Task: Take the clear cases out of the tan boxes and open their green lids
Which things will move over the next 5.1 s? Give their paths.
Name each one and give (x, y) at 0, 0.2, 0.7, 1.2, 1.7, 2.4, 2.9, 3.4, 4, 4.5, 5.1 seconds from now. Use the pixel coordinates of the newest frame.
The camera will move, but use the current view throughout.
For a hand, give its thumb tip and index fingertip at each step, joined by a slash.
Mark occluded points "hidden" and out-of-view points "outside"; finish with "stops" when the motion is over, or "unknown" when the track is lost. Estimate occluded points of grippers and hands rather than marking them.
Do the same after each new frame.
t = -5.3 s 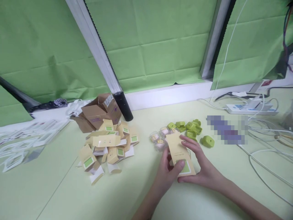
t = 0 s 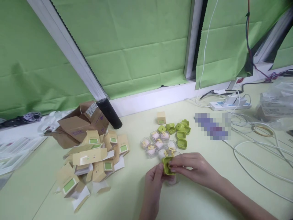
clear plastic case: (171, 180) (171, 180) (171, 180) (171, 180) (171, 180) (171, 180) (171, 180) (171, 180) (186, 170) (174, 183) (176, 170)
green lid: (169, 166) (171, 166) (171, 171) (174, 171) (175, 181) (172, 178) (177, 184) (165, 179) (151, 181) (153, 185) (157, 171)
pale pink egg-shaped item: (171, 179) (171, 179) hidden hidden hidden hidden hidden hidden (185, 170) (180, 178) (163, 167)
left hand: (164, 164)/(172, 167) (166, 164)/(173, 167) (169, 170)/(170, 174) (171, 173)/(172, 175) (178, 179)/(178, 179) (174, 176)/(176, 177) (175, 182)/(171, 180) (157, 178)/(156, 163) (142, 175)/(149, 172) (147, 178)/(153, 176) (155, 153)/(169, 163)
right hand: (173, 170)/(168, 167) (173, 169)/(168, 167) (172, 173)/(170, 173) (175, 169)/(172, 171) (174, 183)/(175, 183) (176, 178)/(175, 188) (177, 200)/(167, 177) (174, 203)/(162, 162) (186, 157)/(171, 169) (174, 196)/(170, 176) (166, 177)/(157, 164)

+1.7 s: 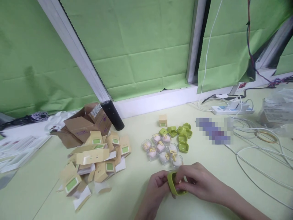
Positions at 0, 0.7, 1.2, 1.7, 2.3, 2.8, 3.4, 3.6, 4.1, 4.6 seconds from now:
clear plastic case: (173, 182) (173, 182) (173, 182) (173, 182) (188, 173) (175, 185) (177, 171) hidden hidden hidden
green lid: (176, 183) (173, 180) (178, 187) (166, 181) (152, 182) (154, 187) (159, 173) (160, 169) (158, 167) (160, 169)
pale pink egg-shaped item: hidden hidden hidden hidden (187, 173) (181, 181) (164, 169) (166, 168) (163, 166) (162, 175)
left hand: (179, 181)/(179, 182) (176, 179)/(177, 180) (176, 184)/(173, 183) (158, 180)/(158, 165) (144, 176)/(150, 174) (148, 179)/(154, 178) (156, 155)/(170, 165) (156, 156)/(171, 163) (164, 164)/(171, 166) (170, 176)/(166, 170)
right hand: (175, 185)/(176, 185) (177, 180)/(176, 190) (178, 202)/(168, 179) (175, 205)/(164, 164) (187, 160)/(172, 171) (175, 199)/(171, 179) (167, 178)/(159, 165) (169, 176)/(159, 164) (167, 172)/(163, 168) (172, 180)/(170, 177)

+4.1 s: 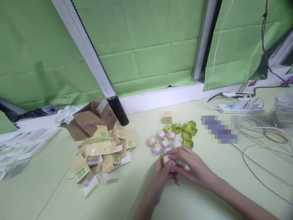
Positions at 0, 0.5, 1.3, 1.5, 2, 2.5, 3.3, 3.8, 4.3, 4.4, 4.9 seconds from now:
tan box: (101, 149) (101, 149) (101, 149) (101, 149) (101, 149) (101, 149) (101, 149) (101, 149) (105, 146) (105, 145) (159, 154)
clear plastic case: hidden hidden hidden hidden hidden (177, 179) (176, 184) (174, 185) (176, 182) (176, 182) (187, 170)
green lid: (164, 160) (166, 162) (170, 164) (171, 161) (171, 158) (179, 166) (178, 177) (178, 176) (178, 175) (178, 178) (191, 166)
pale pink egg-shaped item: (168, 160) (167, 168) (171, 168) (175, 164) (178, 161) (180, 173) hidden hidden hidden hidden hidden
yellow loop strap: hidden hidden hidden hidden hidden hidden hidden hidden (177, 177) (176, 179) (192, 163)
left hand: (170, 157)/(176, 160) (175, 170)/(172, 164) (176, 168)/(172, 157) (178, 170)/(176, 156) (181, 177)/(166, 147) (187, 203)/(176, 166) (180, 193)/(177, 176) (176, 200)/(173, 171) (104, 151)/(111, 139) (106, 149)/(111, 138) (154, 154)/(154, 142)
right hand: (173, 165)/(169, 161) (178, 174)/(176, 170) (180, 176)/(169, 157) (181, 174)/(171, 157) (179, 168)/(178, 154) (180, 175)/(178, 161) (178, 187)/(171, 179) (179, 193)/(170, 188) (180, 190)/(170, 186) (179, 189)/(169, 185) (188, 171)/(183, 156)

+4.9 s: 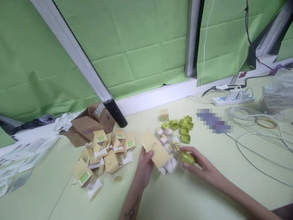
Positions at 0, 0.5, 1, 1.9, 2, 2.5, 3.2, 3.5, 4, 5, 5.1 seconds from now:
tan box: (156, 150) (173, 167) (162, 147) (167, 164) (174, 174) (175, 166) (158, 155) (158, 153) (161, 155) (168, 166) (168, 166)
clear plastic case: (184, 163) (171, 147) (177, 151) (178, 146) (179, 142) hidden hidden hidden hidden hidden hidden
green lid: (188, 158) (174, 143) (183, 147) (183, 141) (184, 139) hidden hidden hidden hidden hidden hidden
yellow loop strap: (189, 155) (177, 138) (187, 141) (189, 139) (190, 138) hidden hidden hidden hidden hidden hidden
left hand: (152, 151)/(152, 140) (172, 177)/(164, 156) (164, 170)/(163, 157) (167, 177)/(161, 148) (171, 187)/(165, 154) (170, 170)/(167, 149) (157, 156)/(157, 147) (155, 155)/(157, 146) (159, 157)/(159, 148) (174, 178)/(169, 158) (173, 179)/(169, 162)
right hand: (185, 163)/(180, 150) (172, 143)/(170, 134) (181, 156)/(178, 139) (181, 146)/(180, 133) (182, 141)/(180, 131) (177, 144)/(167, 149) (169, 179)/(165, 163) (168, 176)/(162, 172) (170, 173)/(170, 171) (173, 164)/(167, 157) (173, 166)/(168, 160)

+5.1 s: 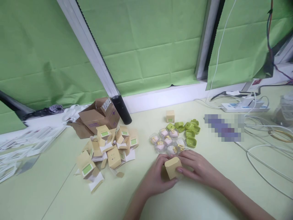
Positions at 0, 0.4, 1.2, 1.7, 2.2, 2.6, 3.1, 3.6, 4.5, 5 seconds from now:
tan box: (173, 168) (173, 170) (173, 171) (172, 171) (185, 111) (184, 114) stops
clear plastic case: (160, 147) (160, 147) (160, 147) (160, 147) (160, 147) (159, 147) (155, 156) (165, 177) (160, 158) (160, 158)
pale pink egg-shaped item: (160, 146) (160, 146) (160, 146) (160, 146) (160, 146) (160, 147) (156, 154) (178, 182) (201, 162) (202, 168)
green lid: (191, 142) (191, 142) (191, 142) (191, 142) (191, 142) (191, 142) (191, 142) (191, 142) (180, 158) (171, 160)
left hand: (177, 182)/(174, 163) (175, 182)/(169, 164) (175, 187)/(170, 166) (176, 189)/(170, 169) (147, 150)/(147, 146) (161, 155)/(157, 143) (157, 160)/(153, 149) (163, 186)/(174, 164) (176, 156)/(177, 147) (165, 154)/(172, 153)
right hand: (179, 169)/(173, 162) (177, 173)/(172, 165) (174, 164)/(168, 162) (173, 189)/(167, 163) (182, 109)/(183, 105) (173, 132)/(170, 130) (171, 162)/(167, 162) (173, 171)/(169, 175) (189, 166)/(186, 164) (192, 160)/(184, 155)

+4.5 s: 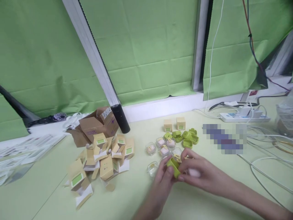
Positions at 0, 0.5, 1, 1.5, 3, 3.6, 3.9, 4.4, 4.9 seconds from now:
pale pink egg-shaped item: (194, 172) (198, 181) (196, 176) (195, 171) hidden (204, 194) (195, 181) (187, 180) (182, 187)
green lid: (174, 168) (164, 170) (173, 181) (167, 181) (186, 188) (187, 198) (180, 176) (176, 175) (177, 177)
yellow loop strap: hidden (190, 168) (193, 174) (184, 166) (189, 185) (177, 190) hidden hidden hidden
left hand: (168, 165)/(172, 156) (158, 163)/(165, 163) (167, 174)/(179, 172) (163, 172)/(172, 170) (184, 185)/(187, 189) (181, 188)/(175, 193) (176, 179)/(174, 168) (169, 169)/(183, 173) (170, 172)/(183, 182)
right hand: (182, 177)/(179, 175) (187, 172)/(179, 166) (183, 170)/(178, 152) (181, 168)/(181, 165) (187, 188)/(185, 189) (191, 209)/(184, 189) (191, 193)/(183, 164) (188, 193)/(179, 173) (186, 192)/(173, 178)

